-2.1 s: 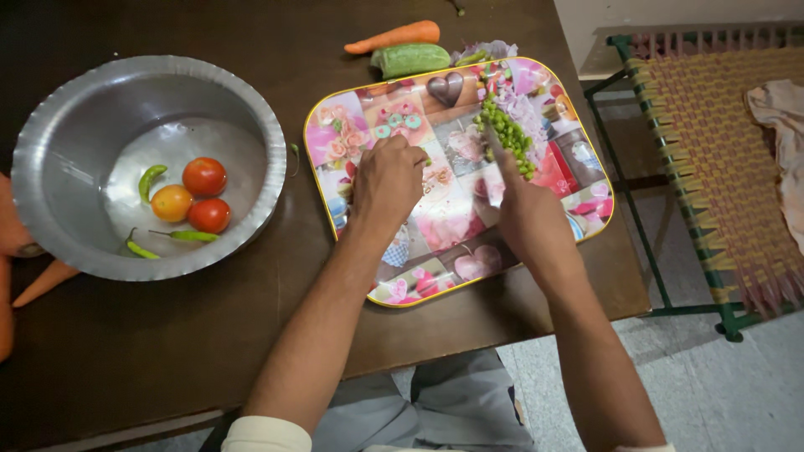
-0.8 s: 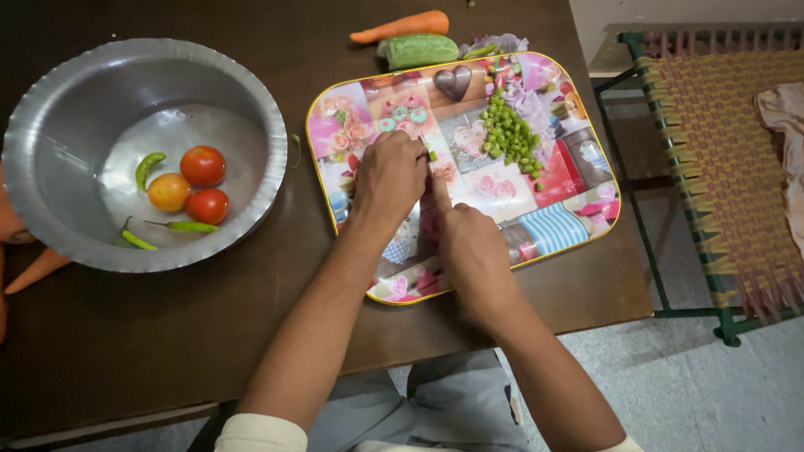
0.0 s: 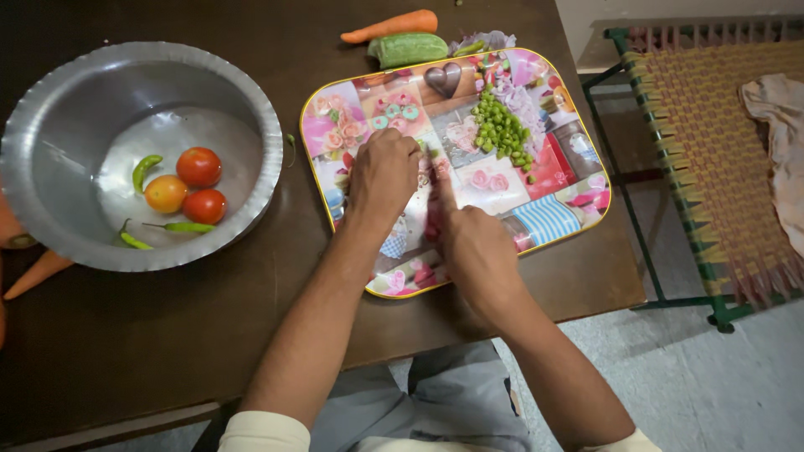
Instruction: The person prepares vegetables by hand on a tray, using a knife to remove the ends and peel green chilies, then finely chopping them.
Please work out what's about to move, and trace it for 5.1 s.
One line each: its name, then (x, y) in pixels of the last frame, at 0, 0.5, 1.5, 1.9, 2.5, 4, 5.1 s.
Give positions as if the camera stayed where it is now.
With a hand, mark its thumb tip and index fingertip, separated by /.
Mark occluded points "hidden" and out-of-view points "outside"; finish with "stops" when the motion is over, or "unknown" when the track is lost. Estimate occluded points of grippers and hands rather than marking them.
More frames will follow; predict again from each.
kitchen knife with black handle: (436, 180) (489, 159) (430, 167) (450, 178) (439, 165) (432, 169) (440, 171)
right hand: (451, 234)/(451, 173) (480, 199)/(501, 156) (438, 227)/(442, 161) (467, 242)/(461, 179) (458, 224)/(451, 164) (436, 229)/(442, 158) (462, 229)/(455, 166)

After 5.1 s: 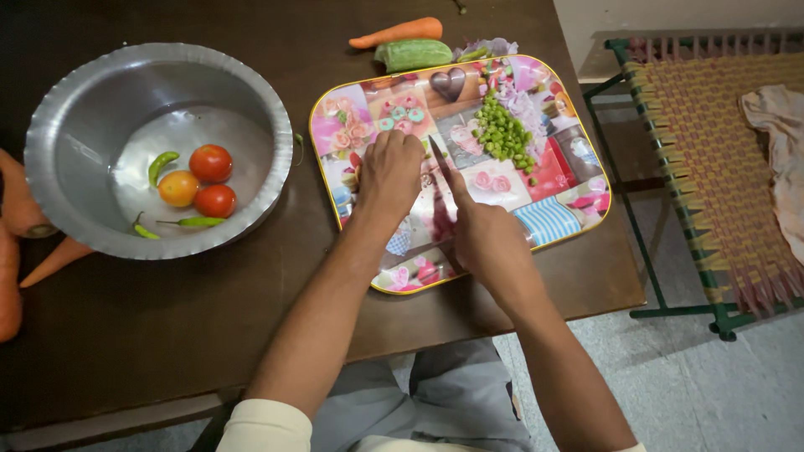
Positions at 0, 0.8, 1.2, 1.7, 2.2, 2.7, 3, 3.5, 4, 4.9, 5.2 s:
kitchen knife with black handle: (445, 171) (447, 180) (502, 150) (469, 185) (482, 135) (462, 146) (456, 108) (433, 113) (404, 108) (359, 139) (353, 140)
left hand: (409, 160)/(414, 155) (411, 156)/(408, 154) (409, 157)/(413, 151) (412, 154)/(403, 131) (403, 144)/(398, 124) (402, 146)/(404, 125) (402, 150)/(404, 134) (397, 134)/(395, 135) (394, 124)/(381, 100) (165, 131)/(171, 115) (174, 130)/(179, 110)
right hand: (466, 228)/(459, 165) (454, 233)/(462, 179) (509, 195)/(511, 141) (498, 222)/(474, 175) (514, 180)/(490, 134) (469, 182)/(467, 137) (466, 137)/(459, 119) (428, 149)/(422, 94) (418, 158)/(415, 112) (383, 173)/(368, 130) (381, 175)/(363, 134)

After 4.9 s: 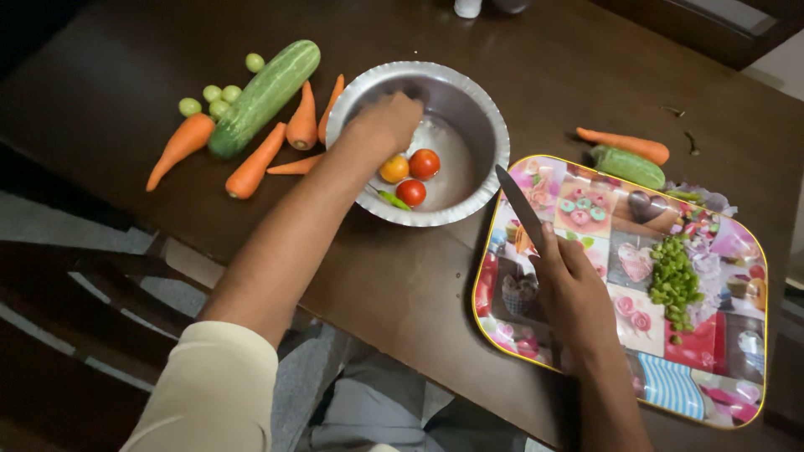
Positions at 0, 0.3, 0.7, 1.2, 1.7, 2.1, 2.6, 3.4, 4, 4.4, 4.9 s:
kitchen knife with black handle: (530, 223) (526, 221) (538, 224) (596, 233) (622, 229) (644, 229) (611, 241) (617, 237) (622, 233) (629, 230) (622, 232)
curved green chili: hidden hidden hidden hidden (591, 203) (600, 246) (584, 241) stops
left hand: (394, 140)/(404, 131) (400, 141)/(411, 130) (408, 142)/(427, 125) (459, 144)/(456, 134) (564, 209)/(576, 187) (582, 254)/(589, 240) (574, 249)/(569, 237) (575, 247)/(582, 235) (578, 245)/(584, 233) (579, 247)/(587, 237) (583, 249)/(588, 239)
right hand: (532, 260)/(543, 221) (529, 261)/(537, 222) (541, 261)/(548, 227) (596, 256)/(613, 225) (622, 263)/(646, 232) (626, 257)/(670, 227) (608, 262)/(629, 228) (610, 259)/(635, 222) (614, 258)/(640, 223) (618, 257)/(651, 220) (612, 258)/(642, 220)

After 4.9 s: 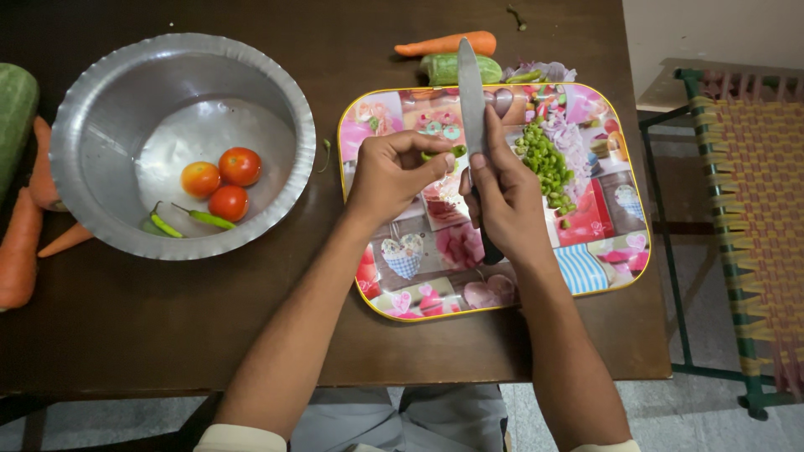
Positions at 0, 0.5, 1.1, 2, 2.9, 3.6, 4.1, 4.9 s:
kitchen knife with black handle: (474, 128) (465, 135) (461, 135) (515, 130) (557, 129) (546, 146) (521, 146) (476, 194)
curved green chili: (443, 153) (436, 149) (436, 149) (449, 167) (448, 178) stops
left hand: (448, 161)/(449, 149) (443, 155)/(442, 142) (444, 156)/(446, 141) (455, 170)/(459, 157) (449, 186)/(454, 171) (449, 181)/(453, 168) (444, 185)/(444, 170) (451, 180)/(448, 178)
right hand: (475, 161)/(488, 107) (468, 164)/(475, 113) (464, 165)/(474, 110) (473, 164)/(493, 140) (524, 162)/(539, 138) (526, 157)/(533, 145) (520, 195)/(530, 160) (480, 250)/(488, 202)

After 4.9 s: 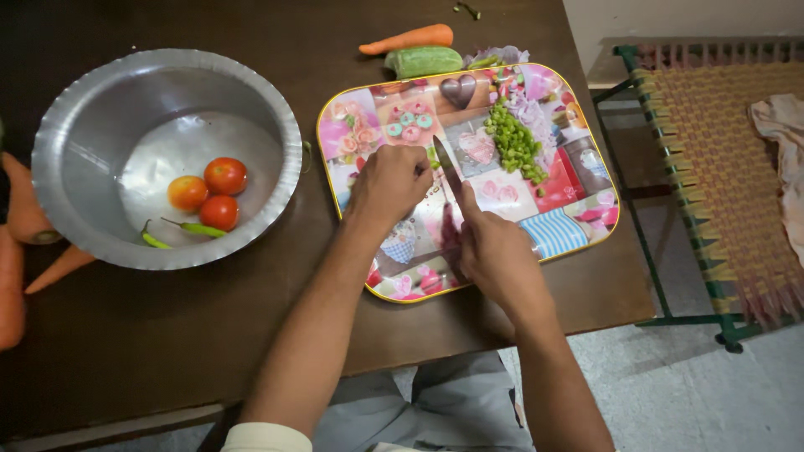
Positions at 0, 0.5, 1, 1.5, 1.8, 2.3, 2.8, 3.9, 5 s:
right hand: (464, 230)/(465, 185) (464, 234)/(461, 183) (464, 237)/(461, 184) (460, 245)/(458, 175) (461, 262)/(453, 192) (458, 250)/(470, 187) (464, 255)/(458, 192) (472, 264)/(476, 193) (467, 254)/(459, 193)

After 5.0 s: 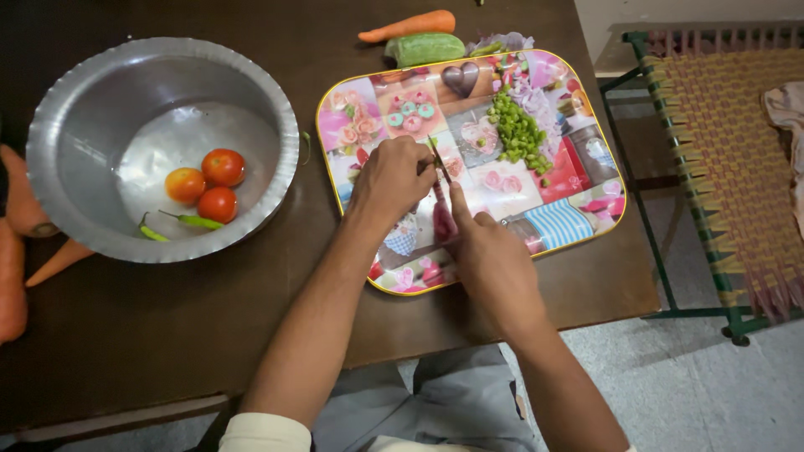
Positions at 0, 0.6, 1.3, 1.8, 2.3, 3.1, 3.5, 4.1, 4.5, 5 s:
kitchen knife with black handle: (446, 176) (449, 185) (470, 171) (444, 173) (472, 172) (445, 174) (438, 174) (476, 167) (444, 174) (436, 177)
right hand: (465, 247)/(458, 183) (461, 273)/(460, 197) (475, 253)/(481, 181) (455, 257)/(460, 185) (476, 243)/(483, 175) (460, 251)/(459, 181) (439, 257)/(448, 181) (479, 258)/(490, 173) (461, 244)/(461, 185) (444, 249)/(445, 182)

